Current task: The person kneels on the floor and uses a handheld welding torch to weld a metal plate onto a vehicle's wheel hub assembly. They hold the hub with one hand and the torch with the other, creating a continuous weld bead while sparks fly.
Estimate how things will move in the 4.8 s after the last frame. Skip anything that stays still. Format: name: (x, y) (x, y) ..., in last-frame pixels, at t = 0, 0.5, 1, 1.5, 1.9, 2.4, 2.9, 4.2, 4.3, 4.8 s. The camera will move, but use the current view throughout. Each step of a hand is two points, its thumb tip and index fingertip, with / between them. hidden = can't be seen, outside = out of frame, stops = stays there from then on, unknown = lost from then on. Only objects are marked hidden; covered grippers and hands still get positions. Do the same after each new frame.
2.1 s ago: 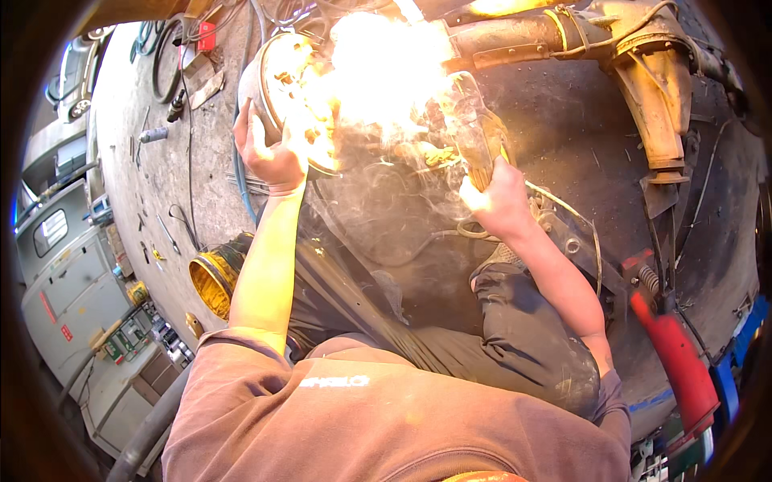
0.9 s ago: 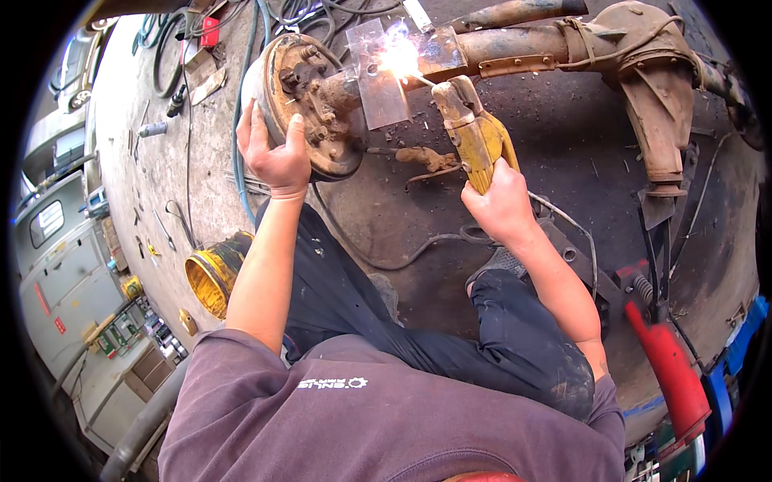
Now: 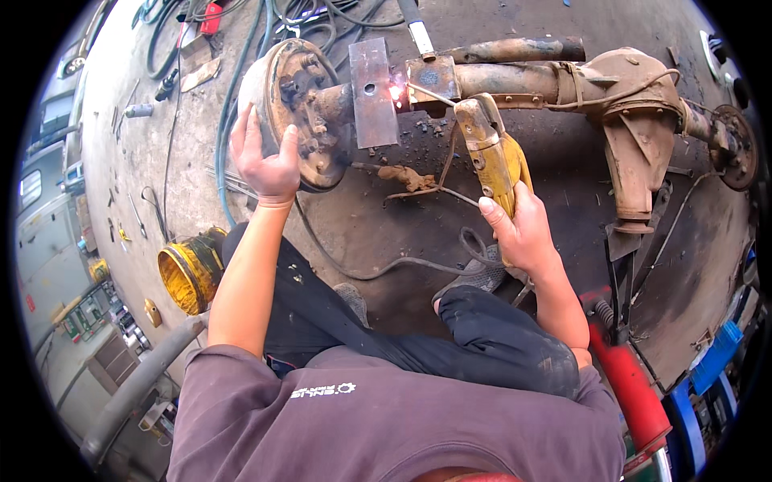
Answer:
yellow welding electrode holder: (492, 154) (495, 128) (483, 135) (474, 133) (474, 132) (473, 131) (482, 128) (478, 131) stops
right hand: (480, 201)/(493, 190) (496, 171)/(501, 152) (485, 172)/(492, 165) (476, 170)/(488, 169) (475, 168)/(487, 170) (473, 168)/(489, 170) (482, 162)/(492, 165) (476, 164)/(489, 168) stops

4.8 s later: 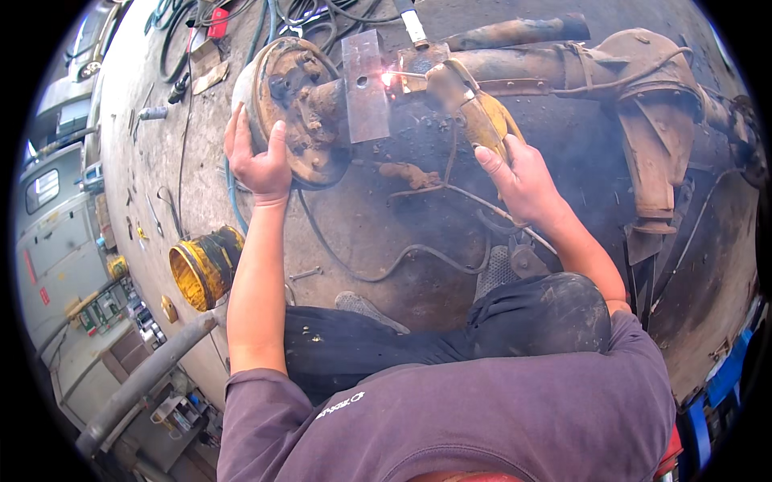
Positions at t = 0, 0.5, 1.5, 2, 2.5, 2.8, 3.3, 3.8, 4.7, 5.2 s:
yellow welding electrode holder: (476, 117) (472, 116) (473, 117) (477, 116) (531, 138) (532, 151) (488, 166) (472, 160) stops
rusty axle with wheel hub and plate: (497, 70) (494, 71) (492, 72) (493, 71) (495, 68) (491, 69) (503, 88) (500, 92) (501, 94) (503, 99)
left hand: (280, 124)/(247, 107) (280, 124)/(247, 107) (280, 123)/(247, 107) (279, 122)/(247, 106) (280, 59)/(269, 57) (282, 66)/(279, 59) (267, 110)/(247, 97) (270, 121)/(244, 108) stops
right hand: (478, 151)/(494, 161) (473, 150)/(493, 159) (473, 150)/(491, 158) (478, 146)/(489, 156) (528, 162)/(516, 166) (529, 179)/(519, 181) (488, 207)/(496, 206) (474, 199)/(489, 197) stops

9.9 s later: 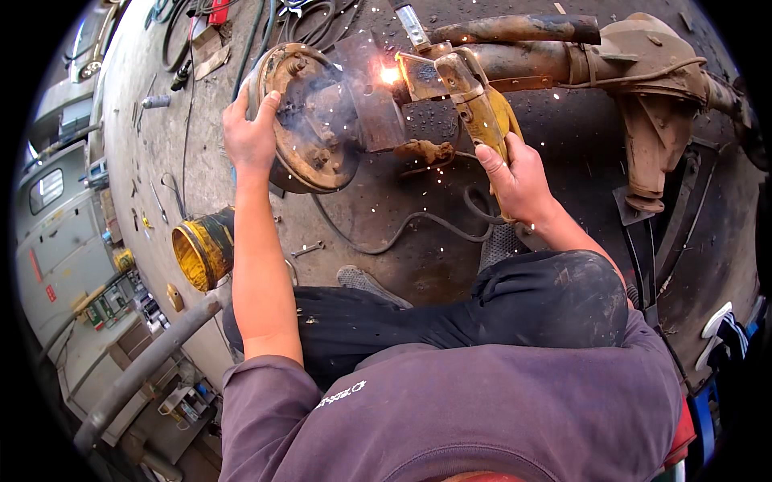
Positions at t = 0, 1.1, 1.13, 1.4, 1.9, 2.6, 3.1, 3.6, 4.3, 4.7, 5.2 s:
yellow welding electrode holder: (480, 113) (461, 115) (461, 115) (462, 116) (461, 119) (480, 114) (509, 124) (551, 147) (531, 137) (476, 116) (457, 112)
rusty axle with wheel hub and plate: (499, 65) (501, 68) (501, 69) (501, 70) (503, 70) (504, 72) (518, 70) (506, 73) (493, 85) (510, 85) (508, 88)
left hand: (274, 95)/(254, 83) (275, 98)/(249, 87) (275, 98)/(248, 87) (275, 98)/(249, 88) (276, 98)/(249, 87) (276, 101)/(250, 88) (276, 99)/(251, 89) (278, 60)/(255, 53) (276, 84)/(270, 75) (276, 93)/(267, 82) (276, 96)/(266, 84)
right hand: (476, 150)/(487, 153) (462, 148)/(482, 153) (462, 149)/(482, 153) (462, 150)/(483, 155) (463, 152)/(481, 153) (477, 148)/(487, 151) (493, 174)/(499, 153) (529, 190)/(532, 169) (524, 203)/(526, 169) (478, 173)/(494, 155) (450, 155)/(481, 158)

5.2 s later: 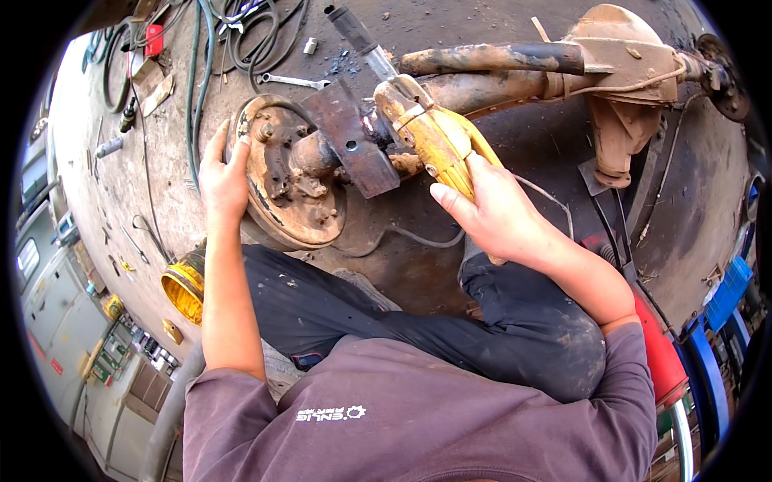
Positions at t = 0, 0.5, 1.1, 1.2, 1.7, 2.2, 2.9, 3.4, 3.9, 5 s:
yellow welding electrode holder: (437, 141) (428, 144) (428, 148) (425, 147) (426, 148) (425, 148) (425, 149) (422, 147) (421, 148) (427, 147)

